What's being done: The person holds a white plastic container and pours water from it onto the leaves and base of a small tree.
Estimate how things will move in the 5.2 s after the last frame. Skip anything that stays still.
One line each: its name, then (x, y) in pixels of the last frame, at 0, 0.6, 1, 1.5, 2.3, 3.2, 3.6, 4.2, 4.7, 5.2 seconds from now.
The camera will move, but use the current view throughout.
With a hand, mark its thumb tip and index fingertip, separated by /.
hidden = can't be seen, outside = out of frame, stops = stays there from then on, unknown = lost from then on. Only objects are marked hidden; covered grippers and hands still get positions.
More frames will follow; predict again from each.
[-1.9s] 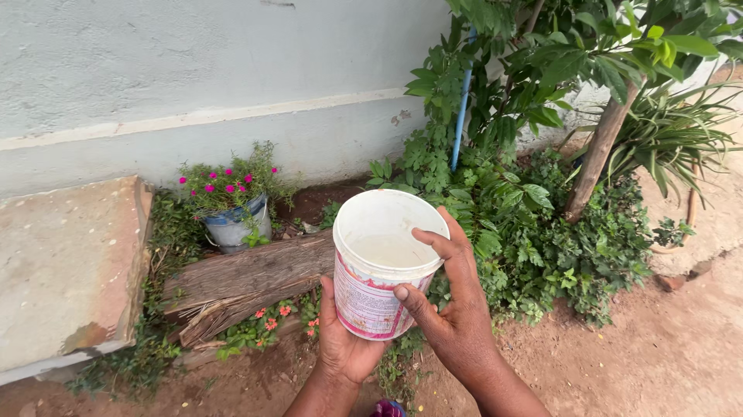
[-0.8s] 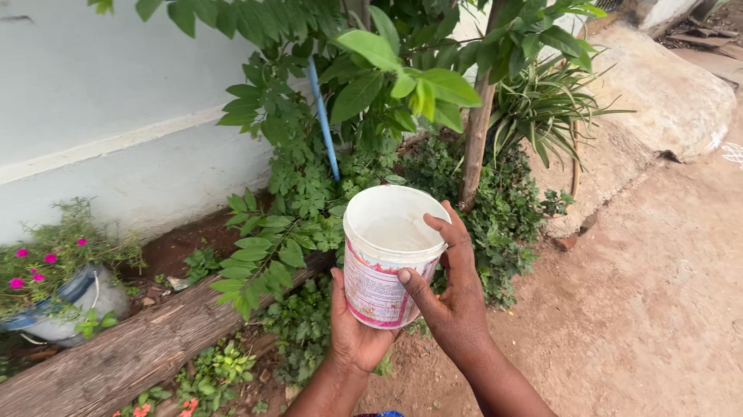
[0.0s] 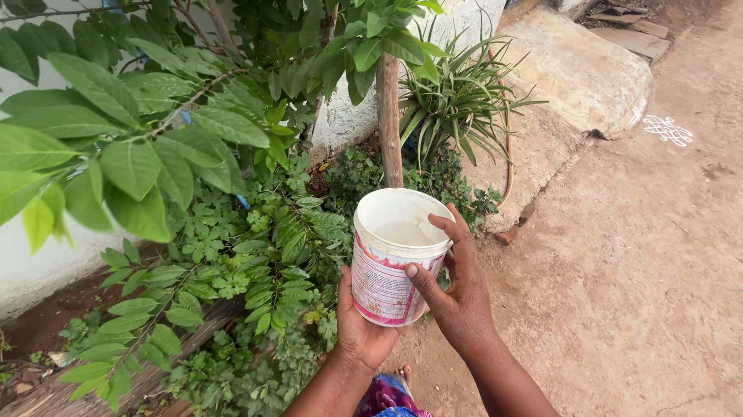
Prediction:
white plastic container with pink label: (398, 255) (477, 182) (490, 134) (513, 106) (525, 60) (496, 19) (473, 12) (465, 5) (463, 1) (444, 3)
left hand: (345, 268)/(386, 252) (426, 196)/(457, 186) (446, 156)/(469, 143) (475, 127)/(490, 117) (497, 76)/(506, 74) (488, 24)/(485, 25) (466, 15)/(461, 18) (453, 4)/(448, 14) outside/(447, 10) outside/(431, 10)
right hand: (407, 266)/(434, 218) (493, 186)/(514, 147) (508, 133)/(524, 97) (533, 99)/(537, 69) (541, 51)/(542, 26) outside outside outside outside outside

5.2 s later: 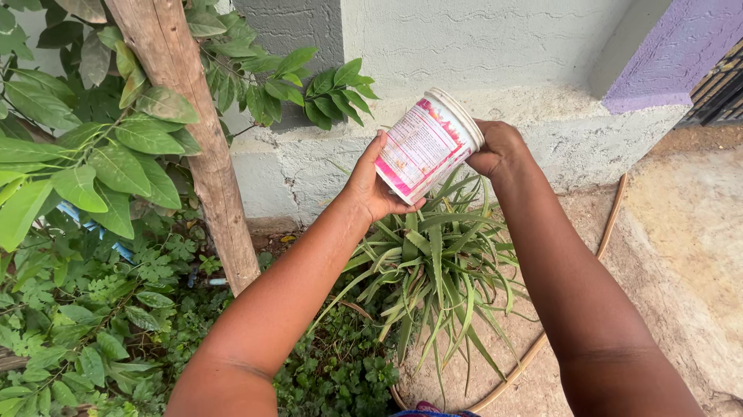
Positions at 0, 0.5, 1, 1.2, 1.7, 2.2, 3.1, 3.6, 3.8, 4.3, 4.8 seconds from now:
white plastic container with pink label: (427, 146) (433, 86) (456, 44) (473, 39) (515, 56) (502, 38) (427, 59) (420, 77) (428, 84) (467, 84) (498, 90)
left hand: (380, 131)/(408, 146) (391, 66)/(412, 91) (412, 24)/(430, 50) (428, 20)/(446, 46) (474, 35)/(490, 64) (460, 16)/(474, 46) (382, 39)/(405, 65) (374, 59)/(400, 85) (382, 67)/(407, 91) (422, 66)/(441, 96) (454, 71)/(468, 98)
right hand: (471, 121)/(457, 123) (474, 72)/(458, 71) (496, 29)/(479, 27) (515, 26)/(500, 27) (555, 44)/(537, 44) (548, 28)/(528, 31) (467, 43)/(449, 46) (462, 62)/(443, 62) (468, 68)/(450, 68) (507, 70)/(489, 68) (530, 72)/(514, 67)

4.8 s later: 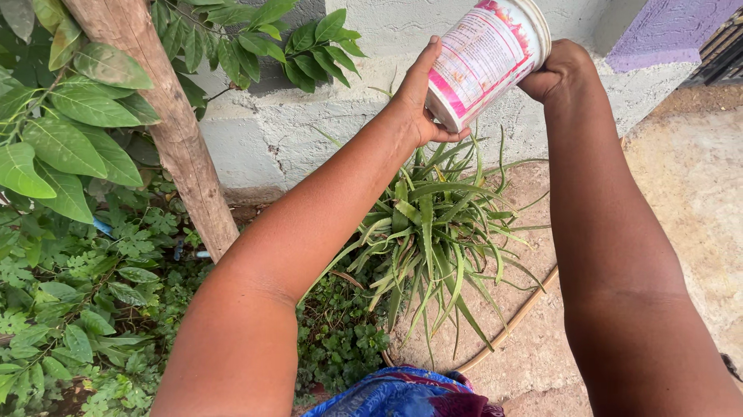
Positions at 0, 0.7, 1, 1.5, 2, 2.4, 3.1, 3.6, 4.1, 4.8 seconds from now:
white plastic container with pink label: (486, 60) (507, 57) (507, 56) (475, 64) (423, 99) (389, 133) (389, 176) (421, 182) (414, 168) (452, 57)
left hand: (436, 39)/(454, 69) (458, 39)/(469, 66) (459, 40)/(466, 64) (426, 47)/(440, 73) (370, 84)/(398, 107) (334, 126)/(365, 139) (330, 171)/(366, 174) (367, 175)/(400, 182) (366, 160)/(393, 173) (405, 56)/(415, 66)
right hand: (525, 37)/(508, 31) (547, 35)/(528, 29) (545, 32)/(526, 25) (517, 40)/(496, 40) (467, 72)/(446, 73) (441, 106)/(423, 106) (446, 146)/(436, 137) (479, 159)/(466, 147) (467, 143)/(451, 134) (482, 30)/(459, 23)

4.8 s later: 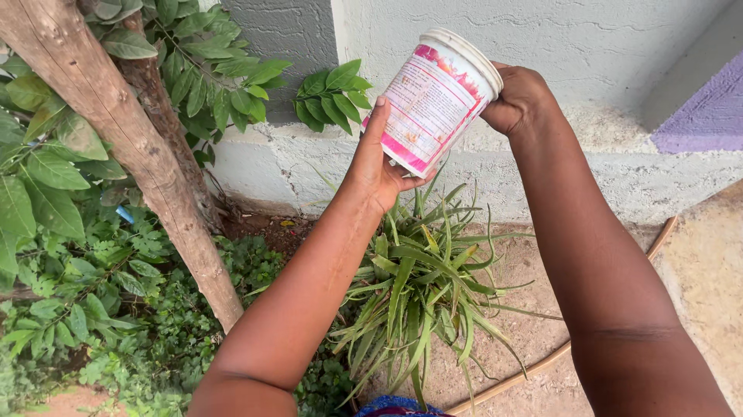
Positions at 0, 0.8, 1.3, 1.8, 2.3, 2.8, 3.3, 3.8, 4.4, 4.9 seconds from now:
white plastic container with pink label: (437, 103) (408, 69) (397, 39) (396, 24) (370, 56) (389, 86) (440, 80) (452, 90) (430, 138) (367, 130)
left hand: (378, 100)/(402, 106) (361, 64)/(375, 81) (346, 32)/(363, 52) (342, 12)/(360, 39) (321, 46)/(337, 64) (346, 81)/(360, 100) (398, 74)/(403, 93) (400, 95)/(420, 104) (384, 137)/(393, 141) (301, 148)/(346, 136)
right hand: (486, 73)/(462, 62) (448, 44)/(430, 50) (436, 9)/(418, 15) outside (405, 27)/(389, 34) (424, 61)/(409, 66) (474, 56)/(456, 58) (499, 55)/(480, 46) (472, 108)/(447, 102) (475, 22)/(461, 30)

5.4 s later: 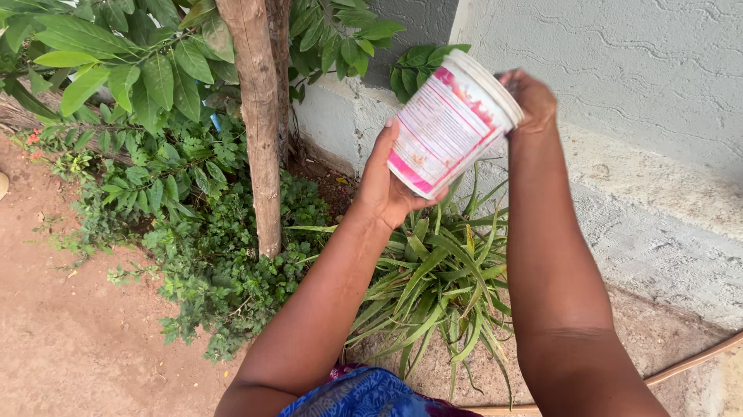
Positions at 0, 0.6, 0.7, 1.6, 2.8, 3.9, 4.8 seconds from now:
white plastic container with pink label: (450, 123) (475, 136) (482, 141) (504, 152) (400, 227) (472, 257) (397, 230)
left hand: (387, 118)/(425, 123) (411, 133)/(456, 140) (418, 136)/(462, 144) (435, 144)/(477, 152) (346, 209)/(384, 223) (421, 259)/(428, 242) (349, 235)/(359, 218)
right hand: (533, 61)/(523, 59) (604, 43)/(604, 57) (659, 41)/(661, 63) (598, 87)/(598, 108) (481, 199)/(464, 190) (548, 220)/(531, 205) (476, 193)/(458, 180)

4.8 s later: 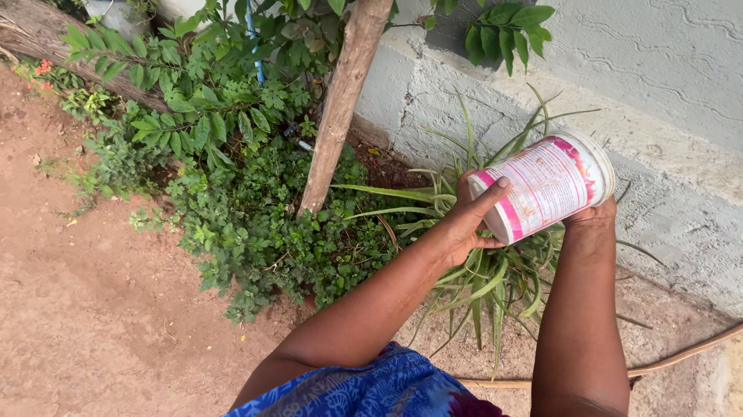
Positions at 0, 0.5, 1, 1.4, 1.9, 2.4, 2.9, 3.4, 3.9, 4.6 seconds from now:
white plastic container with pink label: (542, 183) (458, 131) (425, 106) (433, 109) (401, 101) (363, 90) (376, 102) (413, 134) (413, 143) (397, 168)
left hand: (501, 183)/(476, 172) (408, 130)/(406, 124) (380, 99)/(384, 105) (384, 106)/(389, 108) (353, 99)/(365, 103) (319, 93)/(322, 98) (328, 101)/(335, 103) (368, 126)/(370, 129) (362, 136)/(372, 137) (344, 165)/(355, 163)
right hand: (582, 159)/(565, 144) (516, 113)/(499, 99) (484, 87)/(466, 74) (496, 94)/(479, 79) (464, 80)/(446, 65) (418, 60)/(399, 48) (442, 87)/(425, 72) (480, 129)/(466, 111) (485, 145)/(471, 129) (470, 166)/(454, 149)

